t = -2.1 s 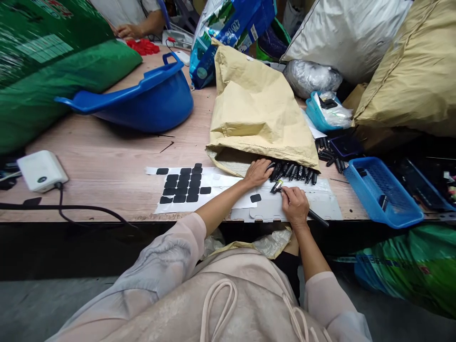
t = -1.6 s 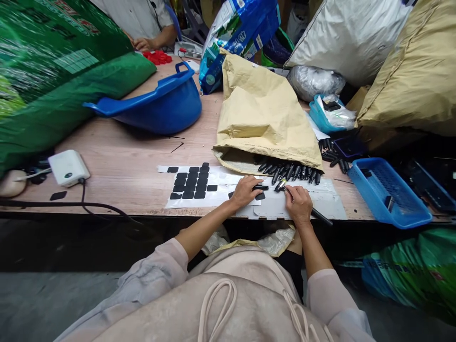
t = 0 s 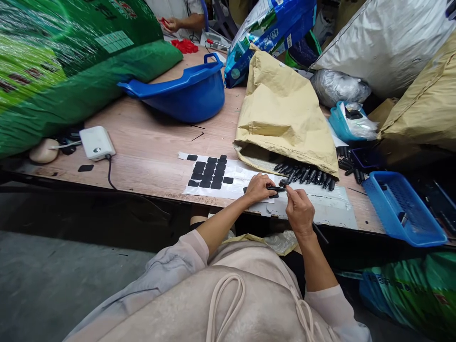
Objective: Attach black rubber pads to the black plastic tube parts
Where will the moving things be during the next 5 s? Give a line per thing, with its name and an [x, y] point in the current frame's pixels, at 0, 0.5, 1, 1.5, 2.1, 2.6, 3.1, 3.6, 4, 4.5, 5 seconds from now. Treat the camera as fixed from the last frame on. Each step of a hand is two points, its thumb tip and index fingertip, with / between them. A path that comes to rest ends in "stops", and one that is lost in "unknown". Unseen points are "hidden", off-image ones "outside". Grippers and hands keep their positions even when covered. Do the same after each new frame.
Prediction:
small mallet with black handle: [299, 202] [320, 210] [320, 206] [320, 208] [319, 208] [319, 207] [320, 207] [299, 206] [299, 202] [316, 207] [319, 205]
black plastic tube: [275, 188] [276, 189] [275, 189] [257, 226] hidden hidden hidden hidden hidden hidden hidden
black plastic tube: hidden hidden hidden hidden hidden [286, 179] [276, 188] stops
left hand: [276, 192]/[275, 189] [275, 192]/[274, 189] [274, 192]/[273, 190] [253, 229]/[254, 227] [281, 201]/[279, 200] [284, 183]/[282, 181] [273, 191]/[273, 187] [274, 191]/[274, 186] stops
right hand: [291, 194]/[285, 186] [310, 197]/[307, 191] [310, 199]/[308, 194] [310, 199]/[308, 194] [309, 199]/[308, 194] [309, 199]/[307, 194] [311, 198]/[309, 194] [290, 193]/[287, 187] [289, 190]/[284, 184] [305, 190]/[302, 184] [307, 197]/[305, 192]

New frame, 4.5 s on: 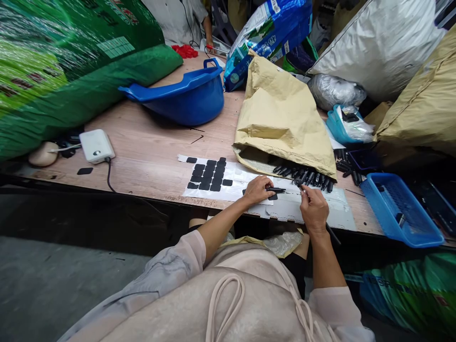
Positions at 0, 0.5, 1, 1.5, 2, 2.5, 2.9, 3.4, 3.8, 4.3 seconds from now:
small mallet with black handle: [315, 209] [317, 207] [317, 207] [316, 208] [316, 207] [316, 208] [316, 208] [308, 205] [293, 207] [294, 209]
black plastic tube: hidden hidden hidden hidden [294, 174] [281, 186] [273, 190] [274, 191] [270, 192] [269, 192]
left hand: [273, 193]/[272, 188] [275, 191]/[273, 189] [250, 232]/[251, 229] [288, 184]/[288, 183] [292, 177]/[291, 174] [274, 189]/[278, 184] [268, 194]/[270, 190] stops
right hand: [304, 192]/[301, 186] [306, 198]/[303, 193] [306, 199]/[304, 194] [305, 199]/[303, 194] [305, 199]/[303, 195] [306, 199]/[304, 195] [306, 199]/[304, 194] [300, 196]/[297, 193] [284, 197]/[280, 190] [285, 198]/[279, 190]

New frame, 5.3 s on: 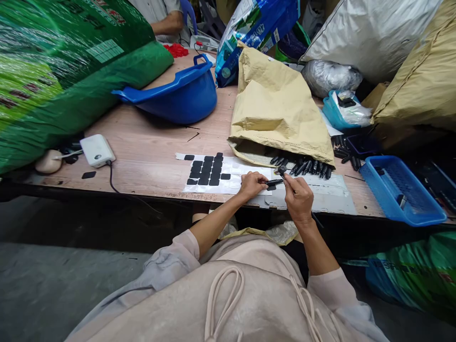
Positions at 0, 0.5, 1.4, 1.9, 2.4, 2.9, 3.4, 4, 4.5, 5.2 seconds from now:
small mallet with black handle: [296, 193] [296, 197] [300, 201] [297, 198] [287, 200] [291, 194] [299, 195] [292, 195] [295, 194] [302, 194]
left hand: [266, 187]/[268, 182] [265, 186]/[267, 180] [267, 176]/[263, 172] [264, 182]/[264, 180] [262, 183]/[265, 181] stops
right hand: [285, 182]/[280, 175] [288, 186]/[283, 180] [293, 194]/[290, 188] [289, 190]/[286, 183] [282, 187]/[276, 181] [284, 187]/[279, 179] [292, 189]/[290, 182] [288, 186]/[283, 180] [288, 188]/[283, 179] [298, 189]/[295, 182]

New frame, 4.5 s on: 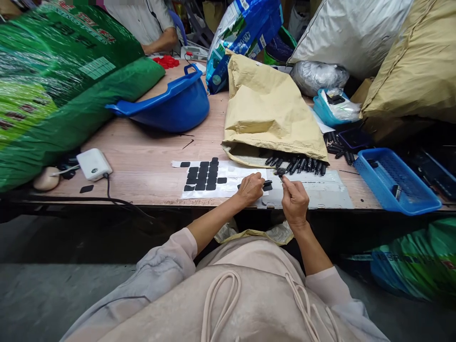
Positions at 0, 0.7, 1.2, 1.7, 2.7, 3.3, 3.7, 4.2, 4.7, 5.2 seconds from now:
small mallet with black handle: [291, 192] [298, 192] [299, 194] [303, 201] [308, 202] [308, 201] [308, 199] [295, 193] [290, 197] [303, 195]
black plastic tube: [266, 183] [264, 181] [265, 183] [264, 185] [272, 193] [268, 195] [265, 185] stops
left hand: [260, 186]/[261, 186] [260, 183]/[263, 185] [266, 183]/[264, 188] [265, 185]/[266, 186] [273, 203]/[275, 196] [268, 202]/[270, 194] [265, 187]/[265, 184] stops
right hand: [284, 187]/[279, 178] [294, 187]/[291, 180] [294, 190]/[291, 183] [295, 191]/[291, 185] [274, 195]/[273, 184] [274, 198]/[273, 187] [300, 194]/[304, 189] [290, 191]/[291, 185] [284, 194]/[278, 182] [297, 191]/[295, 180]

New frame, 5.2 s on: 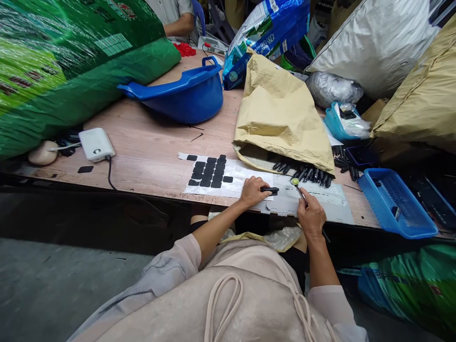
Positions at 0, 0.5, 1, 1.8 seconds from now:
left hand: [270, 192]/[270, 189] [269, 193]/[269, 190] [250, 227]/[252, 221] [271, 156]/[268, 155]

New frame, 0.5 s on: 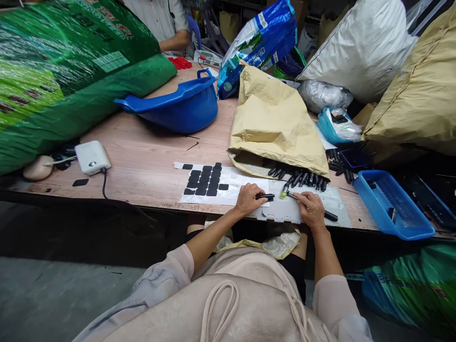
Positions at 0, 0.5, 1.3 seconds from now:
left hand: [265, 199]/[265, 196] [248, 234]/[250, 228] [266, 161]/[263, 160]

